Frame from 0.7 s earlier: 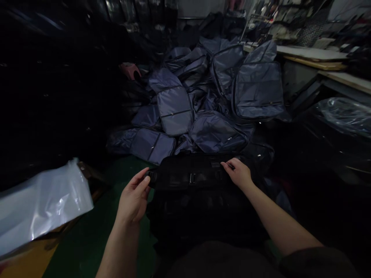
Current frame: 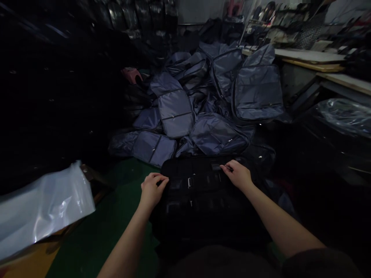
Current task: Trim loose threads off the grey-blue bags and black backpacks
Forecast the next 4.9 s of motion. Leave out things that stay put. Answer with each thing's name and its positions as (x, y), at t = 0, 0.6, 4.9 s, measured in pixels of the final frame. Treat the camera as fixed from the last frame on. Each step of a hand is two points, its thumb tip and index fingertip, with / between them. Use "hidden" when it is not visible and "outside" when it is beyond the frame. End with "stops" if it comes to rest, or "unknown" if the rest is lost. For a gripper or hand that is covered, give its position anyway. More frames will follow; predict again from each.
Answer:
small dark thread snips: (228, 168) (269, 167) hidden
left hand: (169, 180)/(169, 180) (168, 186)/(162, 182) (198, 138)/(190, 151)
right hand: (222, 167)/(226, 170) (259, 169)/(265, 164) unknown

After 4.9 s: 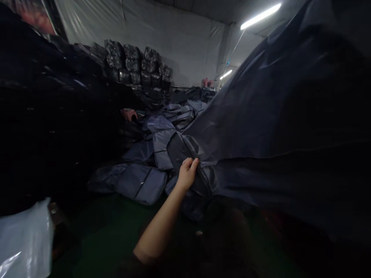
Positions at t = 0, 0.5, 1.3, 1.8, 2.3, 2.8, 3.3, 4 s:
grey-blue fabric bag: (272, 139) (257, 195) (224, 190) (220, 195) (215, 200) (214, 201) stops
small dark thread snips: hidden hidden (215, 200) (223, 201) (232, 201) (229, 215) (219, 225) (214, 243)
left hand: (198, 161)/(193, 169) (202, 202)/(197, 214) (197, 180)/(196, 190) (206, 185)/(202, 192) (210, 220)/(206, 222) (204, 225)/(203, 229) (213, 255)/(209, 249) (201, 247)/(202, 250)

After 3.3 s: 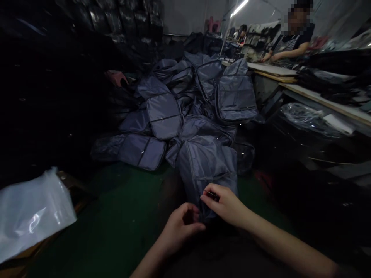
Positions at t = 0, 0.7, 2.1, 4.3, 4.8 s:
grey-blue fabric bag: (208, 171) (205, 172) (206, 173) (190, 135) (185, 180)
small dark thread snips: (212, 196) (204, 213) (216, 210) (263, 207) (224, 162)
left hand: (202, 223)/(199, 216) (190, 215)/(191, 218) (195, 226)/(197, 224) unknown
right hand: (203, 198)/(204, 201) (207, 216)/(206, 210) (214, 218)/(211, 204) (243, 202)/(229, 186) (217, 162)/(218, 168)

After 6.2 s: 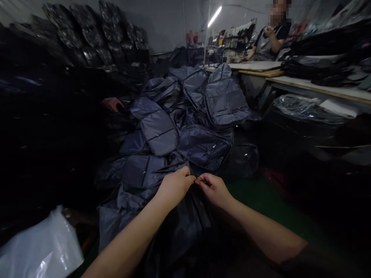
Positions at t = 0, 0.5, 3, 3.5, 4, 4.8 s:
grey-blue fabric bag: (162, 222) (163, 219) (163, 233) (166, 231) (166, 230) (168, 233)
small dark thread snips: (203, 181) (210, 176) (255, 244) (211, 203) (210, 201) (226, 225)
left hand: (192, 182)/(195, 182) (185, 177)/(188, 178) (200, 203)/(197, 207) (199, 202)/(197, 206) (198, 202)/(197, 205) (197, 200)/(198, 200)
right hand: (197, 183)/(197, 184) (203, 176)/(204, 172) (241, 269)/(223, 274) (204, 205)/(204, 200) (202, 205)/(202, 200) (218, 234)/(222, 232)

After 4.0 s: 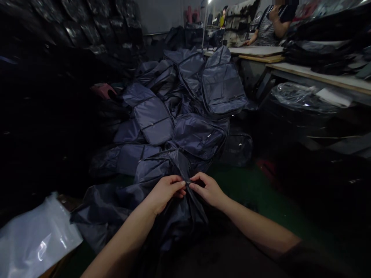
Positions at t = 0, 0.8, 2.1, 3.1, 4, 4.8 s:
grey-blue fabric bag: (154, 208) (155, 211) (167, 185) (172, 178) (177, 175) (172, 176)
small dark thread snips: (198, 183) (212, 204) (186, 180) (191, 173) (190, 179) (188, 183)
left hand: (186, 183)/(185, 186) (185, 180)/(186, 181) (169, 196)/(153, 175) (173, 183)/(174, 181) (178, 181)/(179, 181) (169, 184)/(169, 182)
right hand: (191, 186)/(191, 182) (204, 211)/(208, 210) (177, 187)/(180, 175) (183, 177)/(183, 171) (184, 182)/(183, 177) (184, 185)/(178, 185)

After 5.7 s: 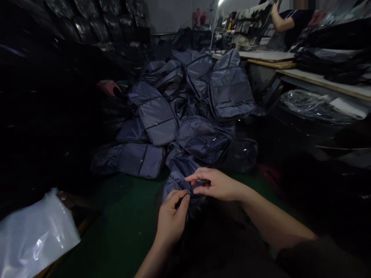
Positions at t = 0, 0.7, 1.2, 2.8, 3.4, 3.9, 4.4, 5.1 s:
grey-blue fabric bag: (184, 185) (184, 185) (184, 185) (186, 185) (186, 189) (185, 187) (163, 187) (164, 169)
small dark thread snips: (201, 182) (199, 183) (202, 193) (205, 191) (209, 181) (207, 203) (209, 178) (196, 150)
left hand: (189, 197)/(192, 193) (187, 193)/(187, 190) (187, 193)/(186, 190) (192, 194)/(193, 191) (185, 186)/(186, 184) (174, 169)/(184, 171) (154, 204)/(158, 201) (178, 175)/(177, 175)
right hand: (196, 193)/(187, 184) (193, 187)/(193, 187) (194, 197)/(192, 194) (198, 196)/(195, 193) (203, 183)/(200, 178) (197, 210)/(193, 198) (206, 178)/(205, 176) (191, 154)/(192, 156)

